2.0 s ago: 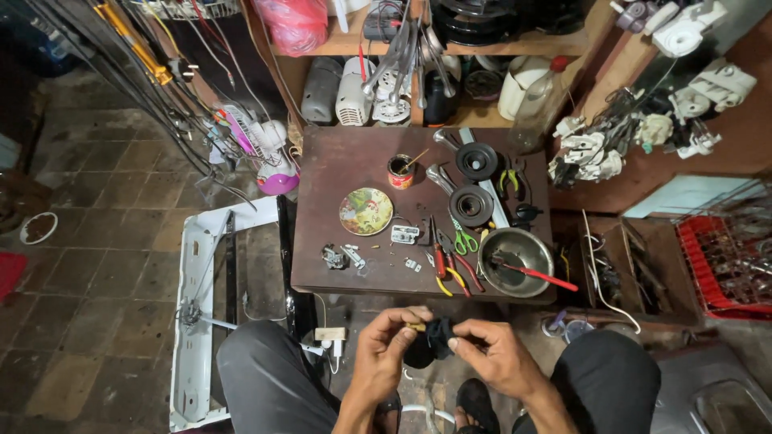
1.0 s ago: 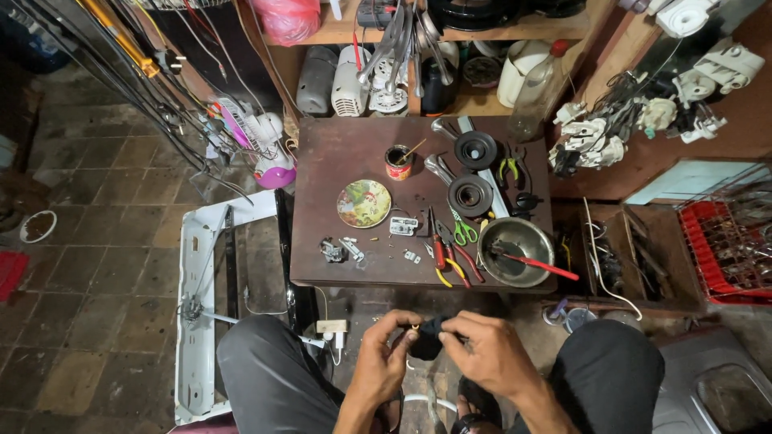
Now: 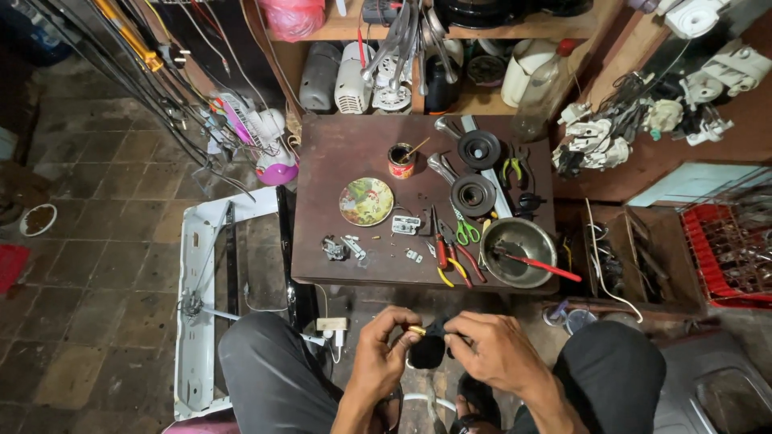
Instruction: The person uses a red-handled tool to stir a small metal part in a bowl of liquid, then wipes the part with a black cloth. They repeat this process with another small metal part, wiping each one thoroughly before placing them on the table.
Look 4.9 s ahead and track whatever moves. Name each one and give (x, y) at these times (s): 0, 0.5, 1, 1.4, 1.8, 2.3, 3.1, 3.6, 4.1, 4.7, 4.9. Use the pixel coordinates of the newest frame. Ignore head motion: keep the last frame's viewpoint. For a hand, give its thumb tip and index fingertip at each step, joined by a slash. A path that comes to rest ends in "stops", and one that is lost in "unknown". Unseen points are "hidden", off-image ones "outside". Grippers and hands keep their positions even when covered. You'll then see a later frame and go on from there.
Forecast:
black cloth: (428, 344) (428, 332) (428, 331) (429, 328) (430, 326) (436, 335) (435, 334) (447, 315) (440, 337) (429, 346) (432, 352)
small brass valve part: (417, 329) (417, 330) (411, 321) (417, 314) (415, 320) hidden hidden hidden (401, 334) (404, 340) (407, 338)
left hand: (416, 327)/(418, 324) (415, 329)/(417, 326) (415, 325)/(411, 319) (419, 324)/(417, 322) (417, 328)/(410, 326) (398, 335)/(413, 313) (457, 384)/(457, 378) (441, 374)/(443, 368) (408, 339)/(387, 311) (412, 346)/(389, 314) (415, 345)/(392, 316)
right hand: (450, 337)/(448, 335) (450, 335)/(447, 335) (448, 333)/(446, 330) (445, 331)/(441, 326) (438, 337)/(434, 336) (463, 336)/(458, 339) (432, 337)/(454, 350) (434, 311)/(448, 323) (445, 331)/(465, 344) (429, 348)/(448, 352) (432, 344)/(449, 352)

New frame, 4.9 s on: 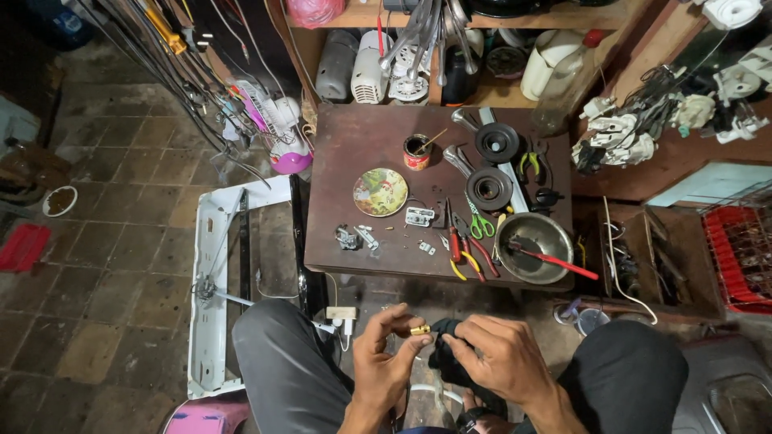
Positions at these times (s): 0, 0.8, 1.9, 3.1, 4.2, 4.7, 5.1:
black cloth: (445, 344) (434, 360) (427, 342) (442, 330) (450, 336) (454, 330) (464, 329)
small brass valve part: (420, 329) (416, 320) (407, 310) (431, 326) (430, 331) (399, 294) (381, 271)
left hand: (428, 336)/(405, 307) (423, 330)/(406, 324) (415, 318)/(393, 316) (437, 333)/(410, 318) (437, 338)/(409, 325) unknown
right hand: (446, 336)/(463, 345) (438, 338)/(439, 343) (436, 330)/(439, 336) (446, 319)/(462, 337) (460, 326)/(453, 335) (468, 315)/(477, 332) (479, 316)/(493, 333)

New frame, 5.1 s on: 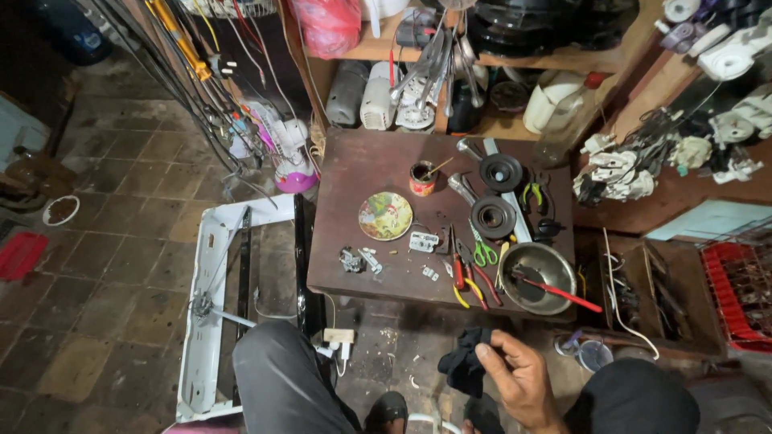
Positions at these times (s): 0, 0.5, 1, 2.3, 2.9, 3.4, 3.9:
black cloth: (466, 360) (480, 355) (476, 351) (412, 361) (417, 383) (421, 402) (439, 413)
small brass valve part: (384, 297) (365, 273) hidden (400, 259) stops
right hand: (481, 348)/(495, 367) (498, 345)/(499, 360) (489, 339)/(484, 338) (404, 374)/(408, 355) (405, 408)/(422, 399) (421, 419)/(413, 416) outside

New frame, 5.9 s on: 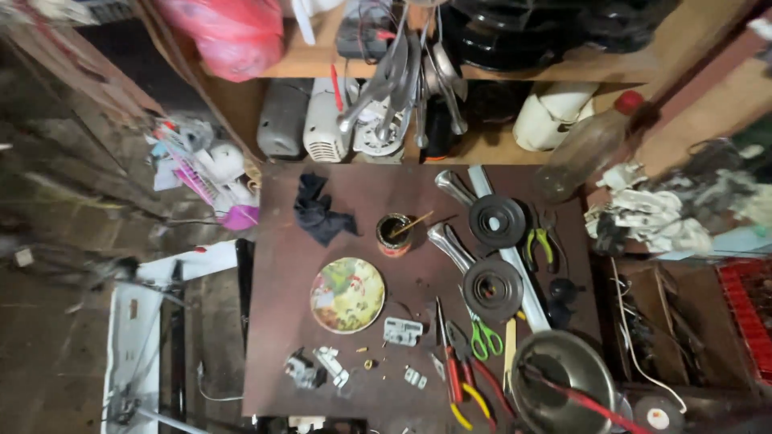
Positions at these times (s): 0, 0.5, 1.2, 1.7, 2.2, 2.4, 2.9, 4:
small brass valve part: (369, 363) (369, 363) (369, 363) (369, 363) (369, 363) (369, 363) (369, 363) (345, 395)

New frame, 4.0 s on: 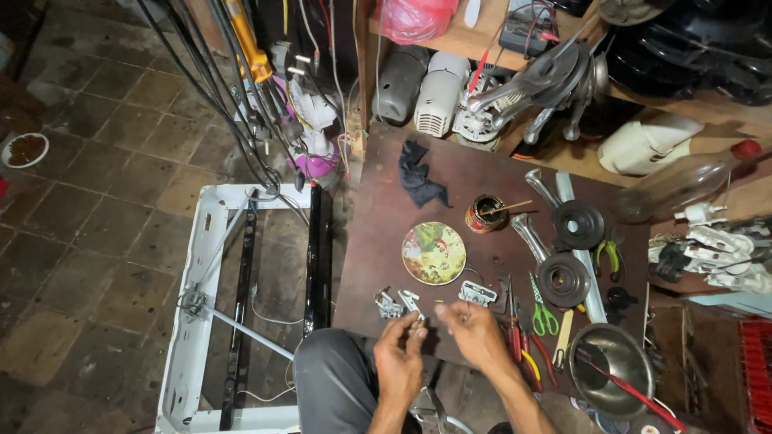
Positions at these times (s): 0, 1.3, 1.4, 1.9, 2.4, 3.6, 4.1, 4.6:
black cloth: (419, 177) (419, 177) (419, 177) (417, 177) (417, 176) (390, 203) (390, 229) (388, 228)
small brass valve part: (420, 319) (382, 319) (382, 314) (376, 254) (383, 240) (360, 214) stops
left hand: (421, 329)/(419, 315) (387, 321)/(384, 311) (386, 314)/(384, 305) (382, 254)/(383, 245) (391, 239)/(391, 234) (363, 217)/(363, 208) stops
right hand: (439, 310)/(442, 322) (417, 214)/(423, 206) (425, 211)/(423, 209) (429, 215)/(423, 210) (433, 203)/(440, 180) (419, 198)/(425, 189) (421, 253)/(421, 249) (420, 250)/(417, 248)

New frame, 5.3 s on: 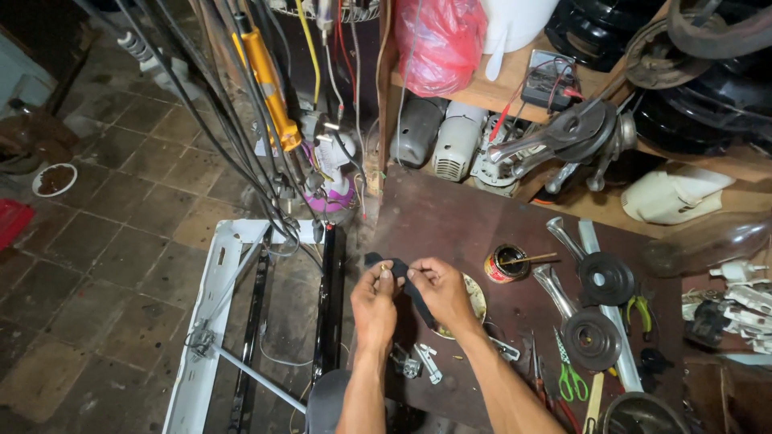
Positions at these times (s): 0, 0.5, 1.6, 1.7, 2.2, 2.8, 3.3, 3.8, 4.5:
black cloth: (408, 287) (408, 291) (408, 300) (408, 301) (410, 304) (410, 297) (412, 275) (410, 275) (402, 278)
small brass valve part: (385, 266) (384, 268) (381, 270) (381, 270) (382, 270) (395, 277) (401, 277) (399, 280) (396, 284)
left hand: (387, 272)/(392, 262) (388, 272)/(392, 263) (381, 274)/(382, 265) (379, 274)/(381, 265) (380, 275)/(381, 266) (399, 278)/(394, 272) (409, 280)/(403, 273) (408, 284)/(402, 278) (406, 286)/(399, 285)
right hand: (411, 275)/(409, 269) (410, 280)/(407, 269) (411, 287)/(405, 284) (411, 288)/(403, 286) (410, 286)/(409, 285) (416, 283)/(417, 282) (424, 279)/(423, 280) (421, 287)/(419, 281) (415, 295)/(424, 275)

